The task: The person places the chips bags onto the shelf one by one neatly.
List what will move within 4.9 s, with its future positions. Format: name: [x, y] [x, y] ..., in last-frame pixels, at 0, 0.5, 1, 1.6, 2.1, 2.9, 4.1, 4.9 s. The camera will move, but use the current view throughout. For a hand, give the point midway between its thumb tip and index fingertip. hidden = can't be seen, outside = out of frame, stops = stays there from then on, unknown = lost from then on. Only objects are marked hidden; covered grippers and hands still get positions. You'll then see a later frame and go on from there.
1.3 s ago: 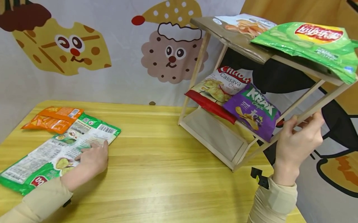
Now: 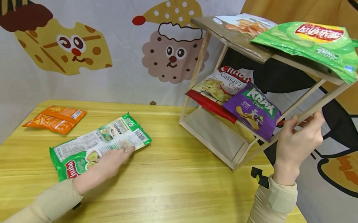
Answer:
green Chuba cassava chips bag: [100, 146] [110, 146] [118, 141] [122, 138] [123, 143] [131, 142] [134, 146] [141, 160]
left hand: [126, 155] [122, 157] [119, 151] [121, 133] [124, 134] [130, 122] [128, 154] [127, 147]

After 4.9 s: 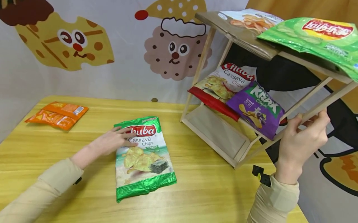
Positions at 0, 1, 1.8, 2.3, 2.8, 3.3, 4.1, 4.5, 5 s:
green Chuba cassava chips bag: [143, 157] [141, 158] [153, 157] [180, 151] [190, 146] [187, 148] [185, 148] [186, 147] [189, 143]
left hand: [129, 144] [131, 144] [149, 133] [179, 129] [190, 122] [186, 127] [173, 162] [176, 156] [183, 150]

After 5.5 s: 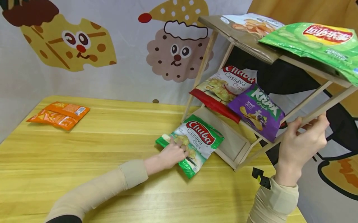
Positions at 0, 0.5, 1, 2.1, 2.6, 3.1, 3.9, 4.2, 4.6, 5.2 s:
green Chuba cassava chips bag: [191, 144] [195, 139] [201, 131] [202, 136] [204, 134] [206, 135] [208, 131] stops
left hand: [183, 153] [187, 146] [200, 133] [197, 147] [200, 142] [201, 144] [203, 136] [202, 133] [200, 139] [200, 141]

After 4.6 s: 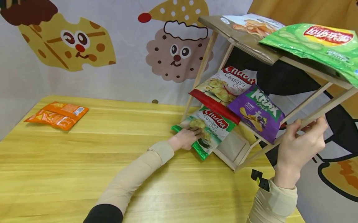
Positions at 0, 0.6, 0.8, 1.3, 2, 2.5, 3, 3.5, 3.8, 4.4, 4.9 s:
small orange corn chips bag: [58, 115] [58, 115] [58, 115] [58, 115] [58, 114] [62, 113] [84, 110] [107, 111] [117, 113] [132, 131] [136, 133]
left hand: [199, 140] [200, 142] [194, 145] [145, 132] [68, 116] [69, 117] [84, 113] [101, 117] [112, 120] [126, 122] [126, 122]

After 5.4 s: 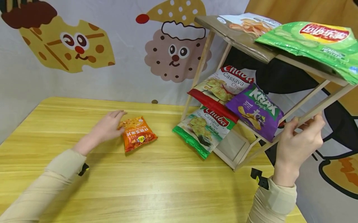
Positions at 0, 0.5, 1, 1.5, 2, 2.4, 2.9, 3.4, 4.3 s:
small orange corn chips bag: [137, 133] [137, 133] [129, 140] [133, 147] [161, 145] [194, 143] [221, 148] [231, 148] [230, 147]
left hand: [126, 121] [137, 130] [134, 132] [132, 139] [157, 134] [188, 132] [214, 138] [222, 137] [216, 133]

